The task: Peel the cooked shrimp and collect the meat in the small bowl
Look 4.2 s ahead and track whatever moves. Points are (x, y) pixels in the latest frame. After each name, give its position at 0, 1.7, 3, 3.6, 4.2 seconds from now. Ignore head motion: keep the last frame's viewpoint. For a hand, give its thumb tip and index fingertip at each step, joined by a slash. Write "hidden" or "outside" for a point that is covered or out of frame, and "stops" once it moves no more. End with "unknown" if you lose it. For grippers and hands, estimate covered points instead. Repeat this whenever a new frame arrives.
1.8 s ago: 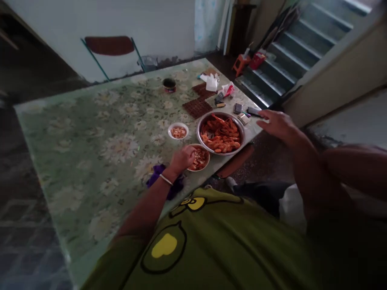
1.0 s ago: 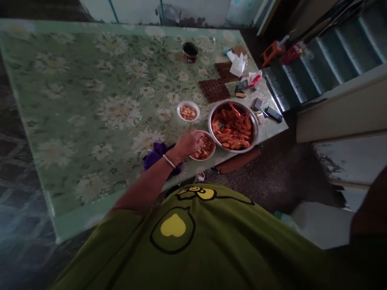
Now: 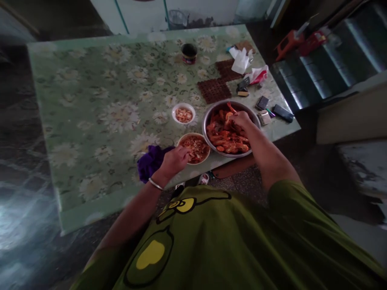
right hand: (230, 118)/(231, 121) (219, 126)/(220, 124) (196, 141)/(197, 144) (198, 146)/(201, 151) (199, 147)/(199, 147)

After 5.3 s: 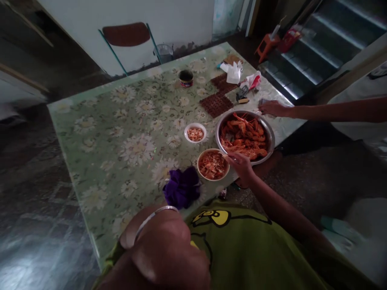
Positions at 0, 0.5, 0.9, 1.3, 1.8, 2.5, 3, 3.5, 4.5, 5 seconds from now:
right hand: (225, 157)/(224, 158) (223, 156)/(221, 157) (227, 157)/(225, 159) (229, 162)/(227, 162) (226, 161)/(225, 162) (226, 155)/(226, 155) (230, 157)/(229, 156) (233, 155)/(229, 155) (223, 159)/(229, 165) (223, 158)/(224, 160)

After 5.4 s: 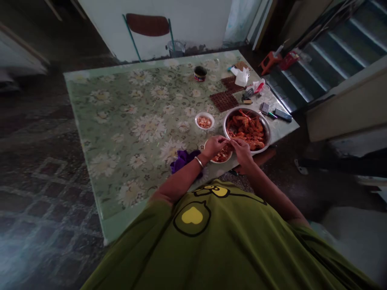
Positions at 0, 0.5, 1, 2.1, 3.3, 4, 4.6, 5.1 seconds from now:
right hand: (229, 140)/(228, 140) (225, 147)/(224, 140) (226, 141)/(227, 144) stops

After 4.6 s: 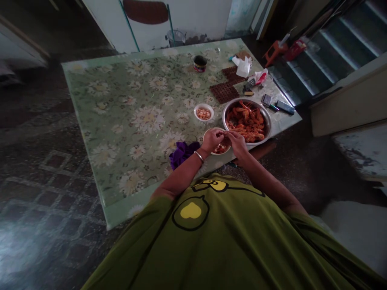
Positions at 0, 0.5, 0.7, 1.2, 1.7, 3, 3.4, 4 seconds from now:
cooked orange shrimp: (225, 133) (226, 133) (225, 134) (226, 134) (215, 113) hidden hidden hidden
left hand: (222, 135)/(225, 135) (223, 135)/(225, 137) (222, 136)/(223, 138) (220, 135)/(220, 138) (218, 143)/(219, 142) (220, 145)/(222, 144) (221, 142)/(223, 141) (218, 140)/(220, 138)
right hand: (224, 131)/(225, 133) (224, 133)/(224, 134) (225, 135)/(223, 135) (228, 133)/(228, 133) (213, 108)/(216, 111) (248, 114)/(248, 115) (234, 128)/(234, 127) (243, 116)/(243, 112)

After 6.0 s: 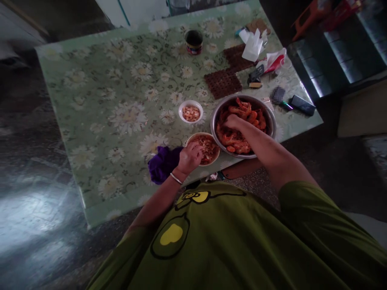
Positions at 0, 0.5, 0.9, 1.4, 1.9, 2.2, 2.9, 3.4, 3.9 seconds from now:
cooked orange shrimp: hidden hidden hidden hidden (222, 122) (216, 126) (213, 138) (203, 140) (210, 138)
left hand: (199, 150)/(203, 148) (199, 150)/(203, 148) (199, 149)/(203, 147) (200, 149)/(203, 147) (198, 149)/(202, 147) (208, 136)/(213, 128) (212, 141)/(210, 138) (199, 136)/(201, 136) (204, 140)/(199, 142)

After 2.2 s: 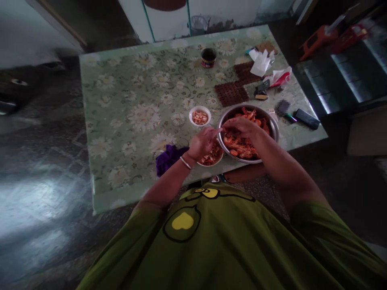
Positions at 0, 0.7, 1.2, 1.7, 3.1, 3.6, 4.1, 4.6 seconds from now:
cooked orange shrimp: (221, 129) (218, 139) (209, 140) (216, 137) (221, 142) (213, 144) (220, 156) (224, 154)
left hand: (214, 138)/(219, 131) (217, 141)/(215, 140) (205, 137)/(207, 137) (210, 140)/(205, 141) unknown
right hand: (222, 126)/(226, 128) (219, 137)/(220, 139) (208, 141)/(212, 143) (214, 137)/(217, 138) (220, 140)/(222, 143) (213, 143)/(215, 146) (218, 158)/(220, 163) (223, 155)/(224, 161)

